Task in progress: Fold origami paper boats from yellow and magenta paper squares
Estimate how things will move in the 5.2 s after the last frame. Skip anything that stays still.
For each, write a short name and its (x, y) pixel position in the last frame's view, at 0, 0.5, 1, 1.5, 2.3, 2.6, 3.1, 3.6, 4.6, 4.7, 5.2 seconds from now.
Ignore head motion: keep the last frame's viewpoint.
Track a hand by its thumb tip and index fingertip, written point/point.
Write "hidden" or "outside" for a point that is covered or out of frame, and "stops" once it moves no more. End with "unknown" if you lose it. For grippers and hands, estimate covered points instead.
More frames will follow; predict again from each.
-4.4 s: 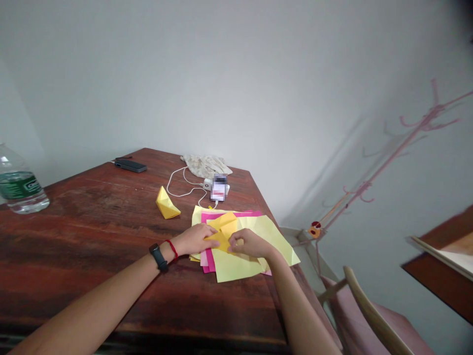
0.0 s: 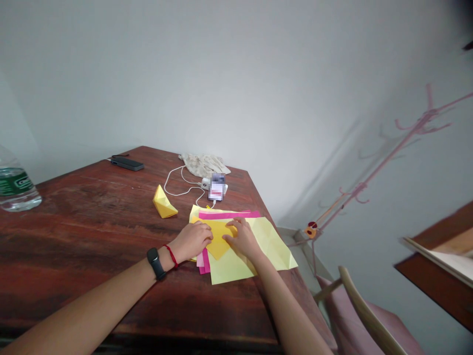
golden yellow partly folded origami paper: (219, 236) (220, 235) (221, 234) (221, 234) (222, 233) (222, 213) (224, 207) stops
right hand: (225, 236)/(227, 227) (232, 229)/(233, 219) (235, 229)/(240, 216) (231, 230)/(237, 218) (236, 224)/(235, 226) (243, 213)/(245, 219) (247, 211)/(247, 217) stops

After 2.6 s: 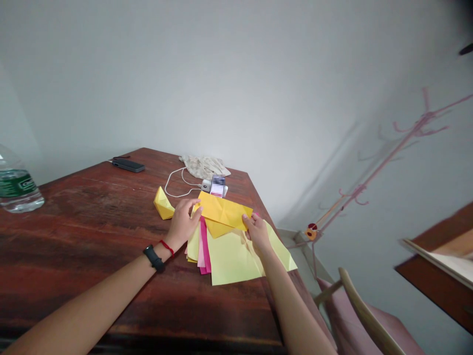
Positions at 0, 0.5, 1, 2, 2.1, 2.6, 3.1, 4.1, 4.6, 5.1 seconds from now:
golden yellow partly folded origami paper: (222, 214) (224, 209) (225, 209) (223, 207) (223, 207) (223, 208) (225, 208) (229, 209) (230, 220) (227, 223)
left hand: (201, 208)/(201, 203) (198, 206)/(196, 198) (200, 207)/(198, 197) (204, 204)/(204, 205) (204, 205)/(204, 205) (204, 205)/(203, 209) (206, 211)/(204, 209) (211, 219)/(208, 216) (214, 228)/(214, 222) (224, 246)/(219, 239)
right hand: (243, 214)/(244, 221) (246, 212)/(247, 219) (247, 212)/(245, 214) (244, 214)/(244, 214) (244, 214)/(244, 214) (247, 213)/(246, 215) (247, 214)/(252, 212) (255, 212)/(253, 213) (237, 217)/(234, 222) (227, 229)/(226, 229)

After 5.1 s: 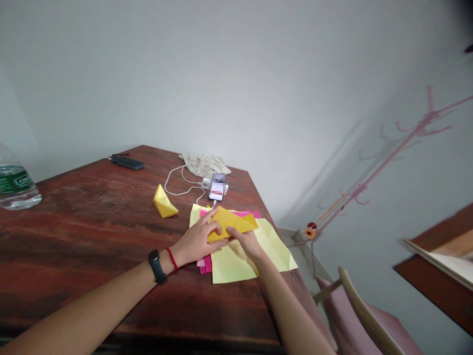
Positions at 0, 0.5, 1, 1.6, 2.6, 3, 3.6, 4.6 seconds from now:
left hand: (224, 245)/(220, 238) (222, 239)/(219, 235) (225, 240)/(224, 225) (226, 240)/(225, 228) (223, 234)/(228, 222) (220, 237)/(229, 221) (217, 233)/(227, 219) (214, 230)/(226, 213)
right hand: (228, 228)/(227, 228) (222, 240)/(222, 222) (223, 240)/(224, 213) (225, 237)/(223, 217) (226, 234)/(223, 214) (226, 235)/(227, 208) (225, 232)/(223, 216) (232, 225)/(230, 210)

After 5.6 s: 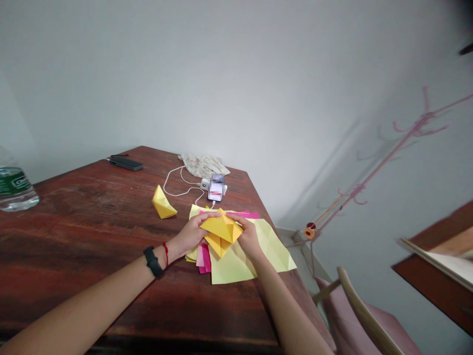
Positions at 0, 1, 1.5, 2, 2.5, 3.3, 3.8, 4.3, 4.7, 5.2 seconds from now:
golden yellow partly folded origami paper: (222, 231) (220, 233) (215, 225) (214, 225) (213, 226) (217, 222) stops
left hand: (218, 233)/(223, 216) (216, 224)/(218, 218) (209, 220)/(212, 213) (208, 219)/(211, 214) (207, 219)/(209, 213) (216, 230)/(218, 224) (212, 229)/(214, 232) (216, 230)/(215, 233) stops
right hand: (228, 229)/(226, 217) (229, 230)/(225, 217) (238, 218)/(238, 208) (394, 247)/(380, 212) (220, 219)/(224, 206) (223, 224)/(227, 214) (222, 226)/(224, 216) (221, 226)/(224, 217) (221, 227)/(227, 212) (220, 230)/(225, 214)

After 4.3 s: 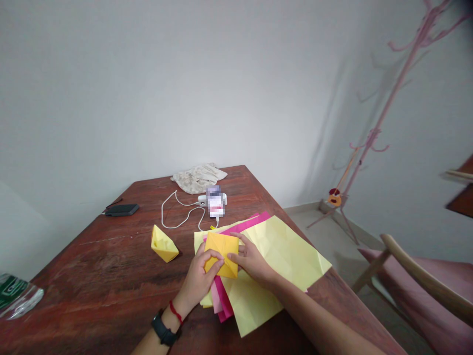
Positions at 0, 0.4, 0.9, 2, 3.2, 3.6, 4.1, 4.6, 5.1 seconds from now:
golden yellow partly folded origami paper: (222, 254) (222, 252) (222, 252) (223, 251) (216, 247) (223, 249) (230, 274) (226, 277) (224, 284)
left hand: (222, 261)/(223, 263) (221, 260)/(221, 261) (221, 260)/(221, 262) (223, 264)/(222, 265) (214, 255)/(209, 240) (210, 255)/(205, 233) (227, 266)/(224, 256) (220, 260)/(222, 258) (219, 260)/(219, 264)
right hand: (227, 254)/(230, 236) (226, 258)/(231, 230) (226, 262)/(229, 234) (226, 269)/(227, 239) (222, 265)/(222, 250) (226, 257)/(225, 249) (230, 259)/(230, 252) (230, 253)/(223, 253) (223, 262)/(222, 263)

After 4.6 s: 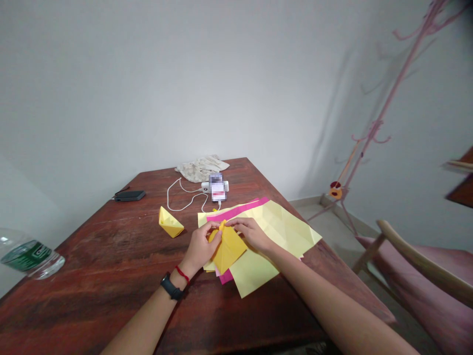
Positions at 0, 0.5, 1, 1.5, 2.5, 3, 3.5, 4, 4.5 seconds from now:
right hand: (231, 227)/(225, 228) (225, 235)/(224, 236) (228, 231)/(229, 228) (227, 232)/(229, 230) (231, 239)/(219, 239) (232, 239)/(220, 244) (232, 237)/(219, 236) (231, 235)/(227, 234) (231, 222)/(231, 229)

